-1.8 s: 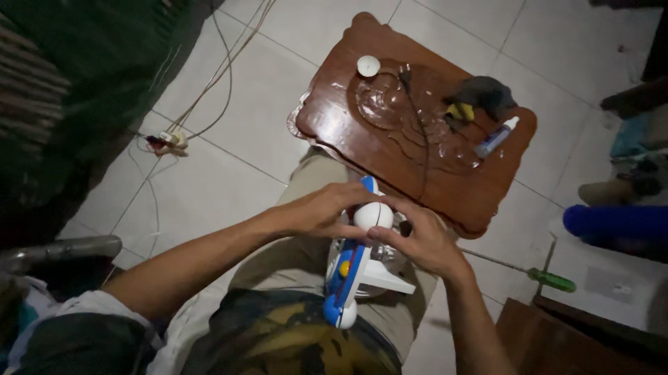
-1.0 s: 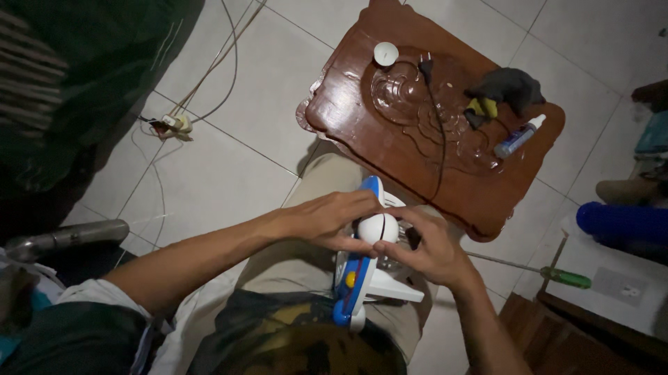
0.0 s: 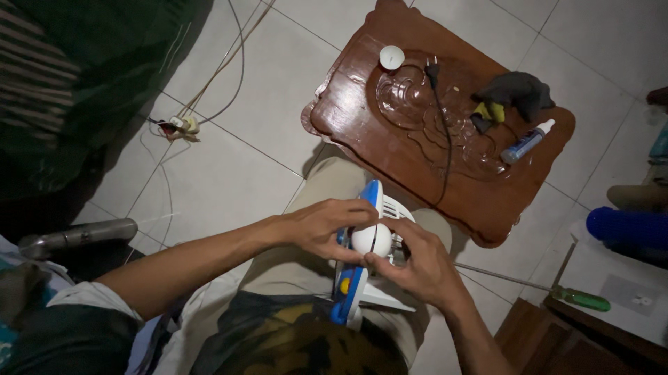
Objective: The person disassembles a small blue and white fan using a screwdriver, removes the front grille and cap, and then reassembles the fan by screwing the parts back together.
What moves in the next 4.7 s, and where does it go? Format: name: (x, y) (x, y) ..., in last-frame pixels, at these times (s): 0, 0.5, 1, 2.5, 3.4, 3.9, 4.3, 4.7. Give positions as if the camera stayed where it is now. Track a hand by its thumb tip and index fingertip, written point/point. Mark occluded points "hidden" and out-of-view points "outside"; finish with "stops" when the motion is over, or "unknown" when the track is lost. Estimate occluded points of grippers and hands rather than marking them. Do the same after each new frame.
small blue and white fan: (365, 273) (369, 272) (372, 273) (393, 209) (381, 148) (386, 143) (397, 138) (407, 128)
long green-handled screwdriver: (530, 284) (537, 286) (538, 287) (547, 329) (565, 272) (533, 219) (524, 248) (498, 253)
left hand: (359, 262)/(374, 230) (363, 260)/(383, 225) (364, 260)/(381, 221) (390, 190)/(380, 160) (378, 99)/(375, 83) (386, 90)/(383, 85) (415, 84)/(418, 66) (428, 80)/(428, 65)
right hand: (372, 259)/(379, 220) (372, 257)/(379, 221) (374, 256)/(381, 222) (403, 162)/(415, 148) (406, 86)/(395, 59) (554, 240)/(535, 266) (557, 285)/(518, 292) (516, 292)/(490, 297)

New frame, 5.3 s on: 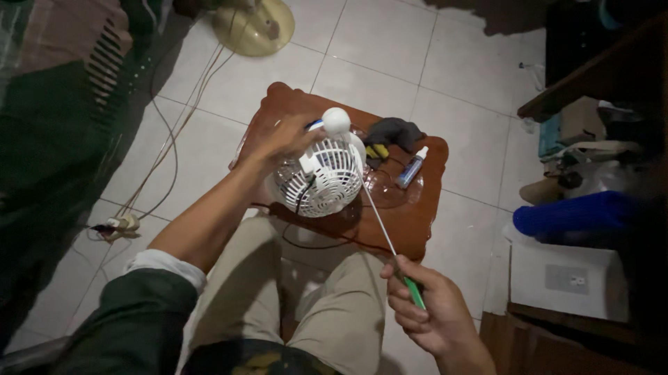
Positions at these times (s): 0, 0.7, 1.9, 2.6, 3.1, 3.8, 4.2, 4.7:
long green-handled screwdriver: (386, 235) (384, 234) (398, 221) (394, 243) (402, 229) (413, 231) (400, 254) (417, 231)
left hand: (322, 135)/(320, 131) (316, 138)/(318, 125) (309, 140)/(304, 136) (314, 147)/(305, 140) (310, 145)/(307, 141) (313, 147)/(307, 139) (315, 154)/(310, 139) (318, 153)/(313, 137)
right hand: (406, 259)/(390, 276) (393, 275)/(405, 258) (423, 252)/(431, 232) (423, 265)/(407, 285) (424, 264)/(432, 249) (439, 270)/(435, 262) (431, 277)/(423, 298) (450, 267)/(452, 262)

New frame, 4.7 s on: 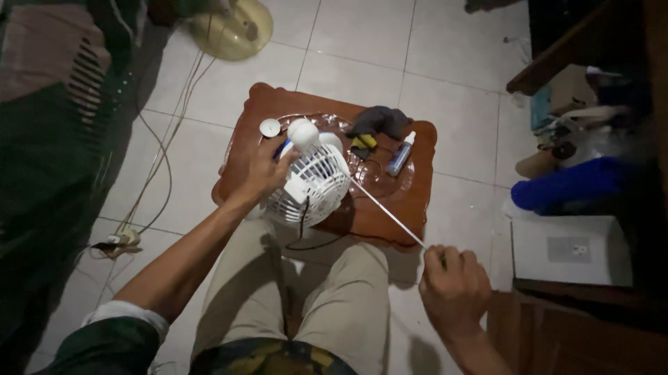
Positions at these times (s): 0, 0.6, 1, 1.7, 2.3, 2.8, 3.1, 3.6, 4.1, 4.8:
small blue and white fan: (310, 180) (306, 177) (308, 179) (312, 180) (315, 180) (317, 184) (320, 195) (328, 196) (324, 198) (313, 201)
long green-handled screwdriver: (400, 223) (395, 227) (399, 221) (401, 228) (410, 216) (428, 207) (423, 207) (449, 204) (430, 189) (431, 182)
left hand: (297, 153)/(291, 137) (293, 149)/(286, 136) (296, 148)/(291, 135) (300, 154)/(292, 140) (306, 153)/(301, 135) (315, 162)/(294, 144) (317, 171)/(324, 133) (329, 168)/(331, 135) (328, 174)/(328, 134) (313, 181)/(319, 144)
right hand: (435, 257)/(436, 251) (435, 260)/(420, 269) (423, 255)/(429, 248) (437, 253)/(428, 259) (438, 251)/(443, 248) (454, 233)/(460, 226) (449, 224)/(452, 220) (364, 176)/(366, 156) (333, 171)/(338, 142) (317, 180)/(317, 149)

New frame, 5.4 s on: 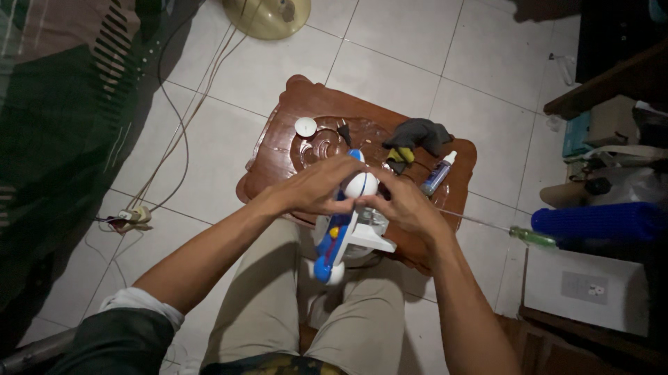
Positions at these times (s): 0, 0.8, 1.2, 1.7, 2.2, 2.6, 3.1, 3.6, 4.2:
small blue and white fan: (350, 226) (351, 229) (350, 229) (350, 228) (348, 230) (351, 233) (347, 235) (348, 272) (332, 288)
long green-handled screwdriver: (485, 224) (485, 226) (481, 226) (478, 229) (478, 230) (487, 235) (479, 246) (496, 280) (461, 278)
left hand: (353, 205)/(369, 172) (352, 206)/(358, 173) (351, 209)/(363, 178) (352, 209)/(363, 177) (353, 208)/(362, 177) (355, 222)/(370, 181) (359, 218)/(367, 185) (349, 236)/(361, 205) (324, 260)/(340, 231)
right hand: (359, 203)/(360, 170) (357, 202)/(359, 171) (357, 206)/(358, 175) (358, 204)/(360, 176) (359, 203)/(361, 175) (360, 210)/(364, 182) (359, 212)/(363, 188) (356, 230)/(358, 214) (331, 252)/(333, 229)

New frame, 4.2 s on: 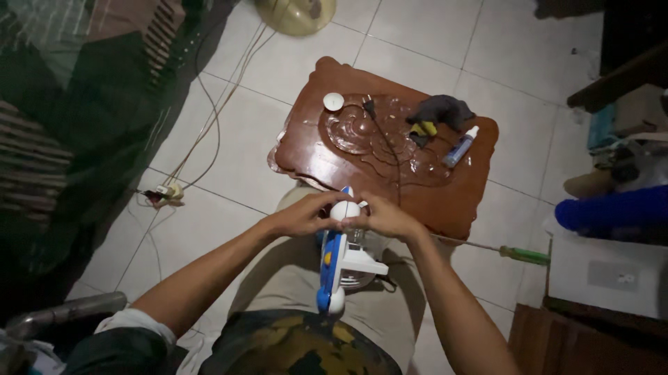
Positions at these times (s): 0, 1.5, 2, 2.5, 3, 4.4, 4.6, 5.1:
small blue and white fan: (348, 256) (340, 253) (344, 257) (342, 233) stops
long green-handled screwdriver: (477, 245) (455, 241) (456, 244) (426, 240) (417, 238) (424, 236) (422, 236) (418, 239)
left hand: (339, 227)/(355, 199) (343, 219)/(345, 213) (342, 230)/(348, 219) (503, 273)/(499, 252) (513, 259)/(507, 254) (495, 264)/(495, 248) (498, 257)/(492, 251) (493, 267)/(482, 254)
right hand: (346, 222)/(348, 202) (500, 226)/(531, 223) (526, 242)/(513, 242) (523, 241)/(522, 233) (524, 245)/(534, 234) (520, 243)/(508, 254) (513, 253)/(509, 250) (517, 249)/(504, 250)

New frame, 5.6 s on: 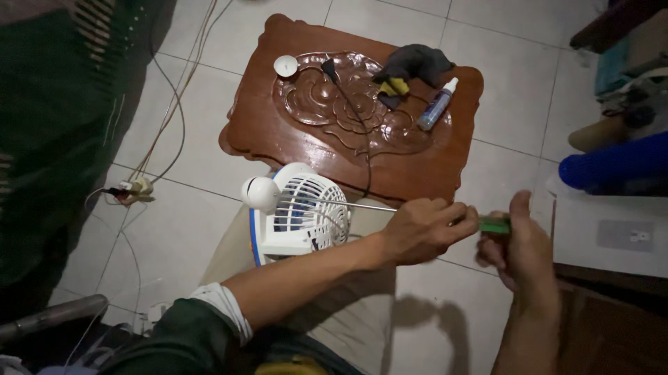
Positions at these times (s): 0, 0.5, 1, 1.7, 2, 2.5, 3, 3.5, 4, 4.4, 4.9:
small blue and white fan: (295, 214) (299, 217) (296, 213) (299, 227) (304, 222) (311, 218) (306, 221) stops
long green-handled screwdriver: (391, 210) (395, 212) (386, 206) (429, 216) (433, 209) (446, 236) (442, 216) (439, 207) (430, 206) (439, 221) (436, 220)
left hand: (454, 229)/(471, 217) (457, 229)/(470, 219) (470, 231)/(464, 216) (284, 222)/(248, 200) (284, 217)/(273, 201) (300, 202)/(292, 198) (293, 190)/(288, 156) (291, 190)/(301, 161) stops
right hand: (523, 194)/(486, 235) (528, 194)/(512, 228) (518, 206)/(495, 238) (492, 226)/(490, 239) (477, 211)/(475, 234) (491, 247)/(496, 271) (480, 224)/(487, 245) (473, 221)/(480, 228) (470, 220)/(470, 201) (485, 231)/(482, 241) (474, 232)/(475, 240)

